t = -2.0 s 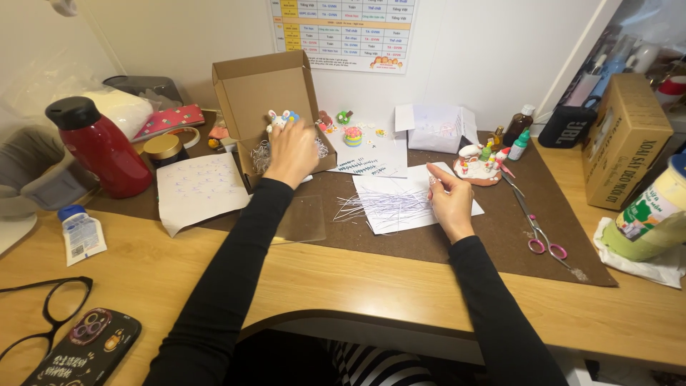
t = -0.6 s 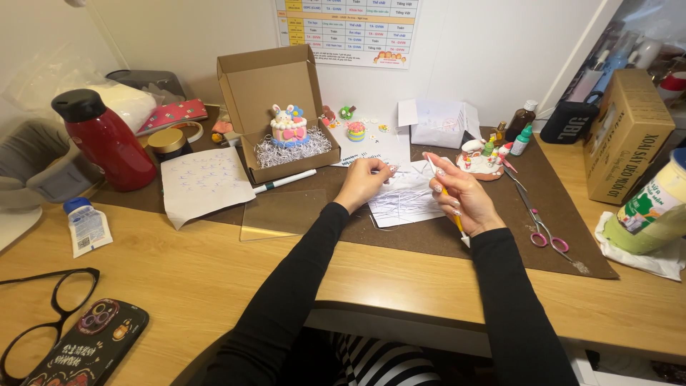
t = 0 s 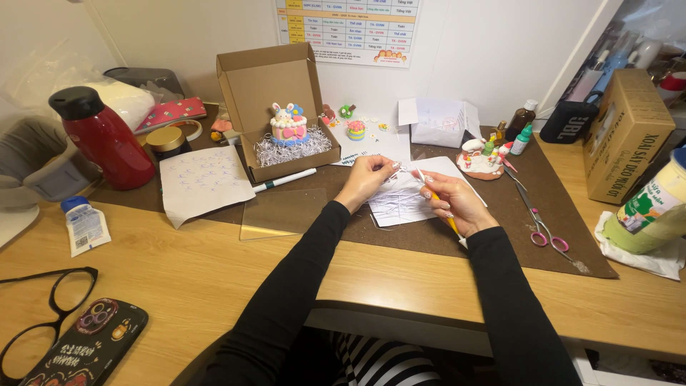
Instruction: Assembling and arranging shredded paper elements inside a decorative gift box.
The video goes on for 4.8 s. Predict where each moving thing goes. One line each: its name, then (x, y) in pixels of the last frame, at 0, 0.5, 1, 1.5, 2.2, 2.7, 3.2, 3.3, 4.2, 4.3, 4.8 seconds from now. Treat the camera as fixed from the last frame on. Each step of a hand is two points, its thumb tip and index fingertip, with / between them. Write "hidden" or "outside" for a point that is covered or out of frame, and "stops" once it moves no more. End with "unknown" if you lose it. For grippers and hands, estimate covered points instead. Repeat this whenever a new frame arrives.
yellow sculpting tool with white tips: (443, 210) (442, 209) (442, 209) (453, 202) (445, 206) (439, 206) (441, 200) (442, 199) (445, 190) (449, 189) (423, 208)
thin white paper strips: (407, 170) (409, 167) (413, 173) (446, 159) (387, 160) (405, 174) (400, 178) (398, 180) (393, 182) (392, 180) (398, 175)
left hand: (396, 166)/(399, 167) (398, 164)/(401, 165) (403, 181)/(406, 183) (392, 183)/(401, 172) (387, 159)/(389, 159) (397, 178)/(401, 177) (400, 180)/(399, 184) (399, 177)/(398, 183) (391, 171)/(391, 177) (389, 169)/(387, 172) (388, 171)/(387, 172)
right hand: (425, 179)/(413, 171) (425, 178)/(414, 172) (424, 178)/(411, 171) (446, 165)/(436, 154) (428, 187)/(433, 180) (425, 174)/(418, 160) (430, 186)/(421, 167) (454, 175)/(451, 156) (444, 174)/(443, 156) (449, 174)/(450, 155) (413, 183)/(410, 161)

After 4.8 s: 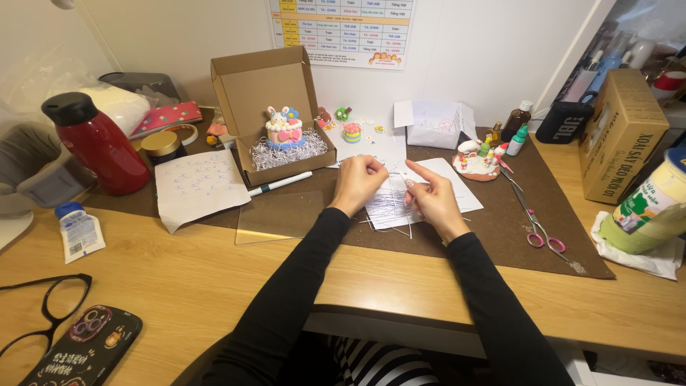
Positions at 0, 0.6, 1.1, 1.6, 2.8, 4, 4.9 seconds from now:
yellow sculpting tool with white tips: (420, 208) (434, 207) (423, 213) hidden (416, 201) (421, 204) (433, 207)
thin white paper strips: (394, 175) (409, 167) (396, 182) (385, 181) (389, 182) (398, 171) (401, 165)
left hand: (384, 172)/(383, 173) (401, 180)/(403, 166) (395, 174)/(398, 178) (388, 173)/(391, 179) (388, 179)/(389, 187) (393, 170)/(394, 160) (396, 166)/(399, 155)
right hand: (410, 183)/(407, 161) (421, 174)/(407, 165) (406, 184)/(398, 168) (424, 184)/(419, 154) (410, 184)/(393, 169) (413, 179)/(404, 165) (419, 175)/(409, 164)

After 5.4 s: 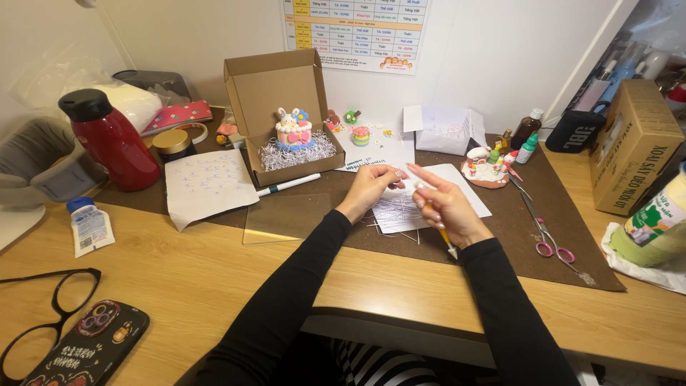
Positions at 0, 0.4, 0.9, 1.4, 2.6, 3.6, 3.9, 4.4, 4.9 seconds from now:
yellow sculpting tool with white tips: (435, 218) (441, 205) (446, 192) (459, 214) (459, 215) (430, 213) (417, 216) (440, 208) hidden
thin white paper strips: (406, 182) (402, 190) (290, 134) hidden hidden hidden hidden hidden hidden
thin white paper strips: hidden hidden hidden hidden (388, 166) (396, 180) (394, 185) (392, 177) (393, 186)
left hand: (401, 174)/(407, 172) (404, 185)/(407, 192) (292, 141)/(293, 141) (366, 189)/(368, 181) (392, 162)/(395, 161) (390, 180)/(393, 179) (391, 180)/(394, 183) (386, 171)/(390, 174) (392, 182)/(392, 190)
right hand: (418, 187)/(409, 165) (439, 186)/(428, 164) (447, 182)/(443, 163) (447, 189)/(441, 174) (446, 188)/(441, 174) (417, 186)/(406, 169) (405, 191)/(399, 177) (433, 181)/(426, 158) (438, 181)/(430, 154)

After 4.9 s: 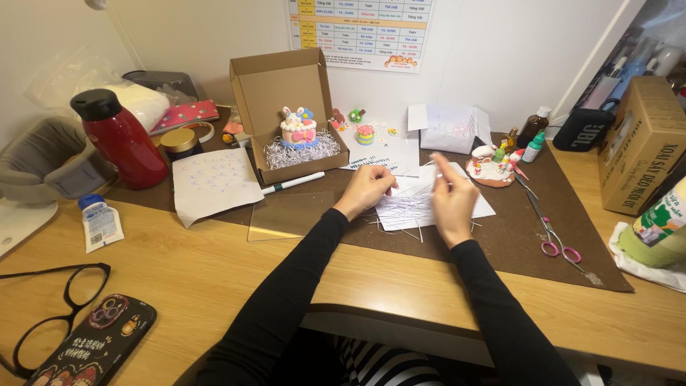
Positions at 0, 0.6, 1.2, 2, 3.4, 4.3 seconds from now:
yellow sculpting tool with white tips: hidden hidden (444, 191) (453, 204) (441, 211) (444, 213)
thin white paper strips: (397, 186) (402, 182) (269, 142) hidden hidden hidden
thin white paper strips: hidden hidden hidden (394, 191) (408, 174) (401, 175)
left hand: (396, 181)/(396, 190) (399, 182)/(400, 190) (262, 144)/(267, 135) (394, 187)/(396, 186) (401, 175)/(403, 169) (395, 168)/(399, 167)
right hand: (442, 180)/(434, 154) (421, 193)/(409, 175) (442, 177)/(439, 157) (448, 174)/(442, 159) (428, 180)/(417, 167) (433, 188)/(434, 158)

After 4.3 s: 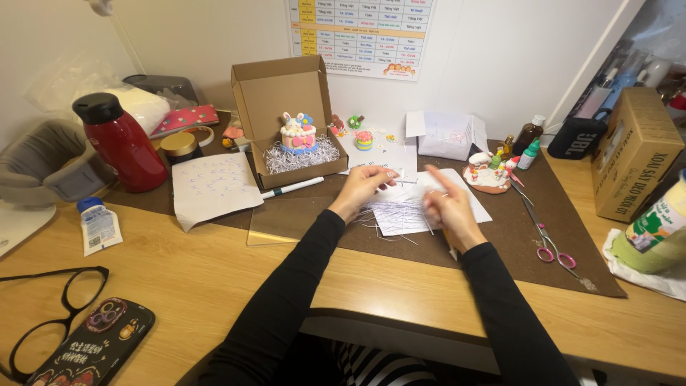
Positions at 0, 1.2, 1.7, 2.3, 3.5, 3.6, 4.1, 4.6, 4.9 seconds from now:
yellow sculpting tool with white tips: (441, 220) hidden (456, 196) (454, 198) (437, 218) (437, 219) (434, 221) (432, 223) (469, 205)
thin white paper strips: (399, 181) (401, 195) (276, 154) hidden hidden hidden hidden hidden hidden
thin white paper strips: hidden hidden hidden hidden (407, 184) (408, 183) (394, 192) (408, 191) (392, 191)
left hand: (392, 175)/(396, 174) (398, 192)/(399, 198) (275, 153)/(278, 152) (376, 208)/(379, 200) (399, 190)/(402, 181) (400, 187)/(402, 179) (392, 188)/(393, 187) (398, 185)/(402, 186) (389, 187)/(392, 191)
right hand: (430, 195)/(431, 165) (430, 193)/(423, 172) (457, 186)/(458, 165) (454, 186)/(455, 168) (424, 189)/(415, 170) (423, 189)/(413, 172) (451, 189)/(452, 166) (413, 199)/(406, 175) (477, 185)/(486, 161)

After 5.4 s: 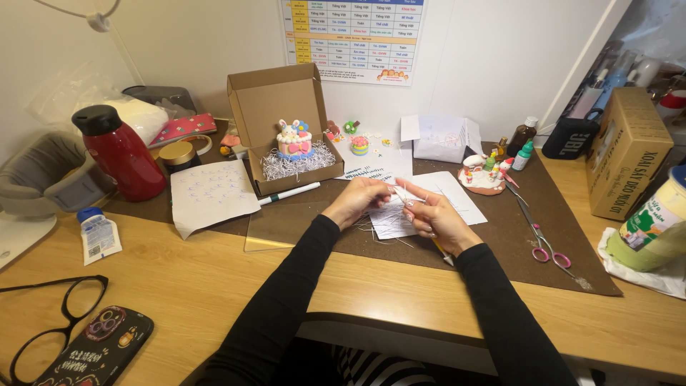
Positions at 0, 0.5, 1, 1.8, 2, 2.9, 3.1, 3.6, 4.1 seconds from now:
yellow sculpting tool with white tips: (428, 226) (460, 211) (455, 215) (451, 216) (449, 216) (448, 218) (448, 218) (448, 219) (429, 225)
thin white paper strips: (401, 194) (340, 168) (265, 154) hidden hidden hidden hidden hidden hidden
thin white paper strips: hidden hidden hidden hidden hidden hidden hidden (387, 164) (402, 196)
left hand: (393, 191)/(397, 192) (344, 159)/(342, 162) (264, 157)/(266, 146) (297, 163)/(296, 166) (301, 170)/(303, 171) (375, 190)/(381, 189) (396, 192)/(403, 190) (387, 162)/(391, 160) (395, 196)/(398, 191)
right hand: (407, 205)/(400, 180) (463, 190)/(469, 171) (452, 189)/(455, 170) (447, 190)/(448, 170) (445, 190)/(446, 171) (443, 190)/(444, 173) (443, 192)/(443, 175) (440, 194)/(441, 175) (414, 197)/(406, 181)

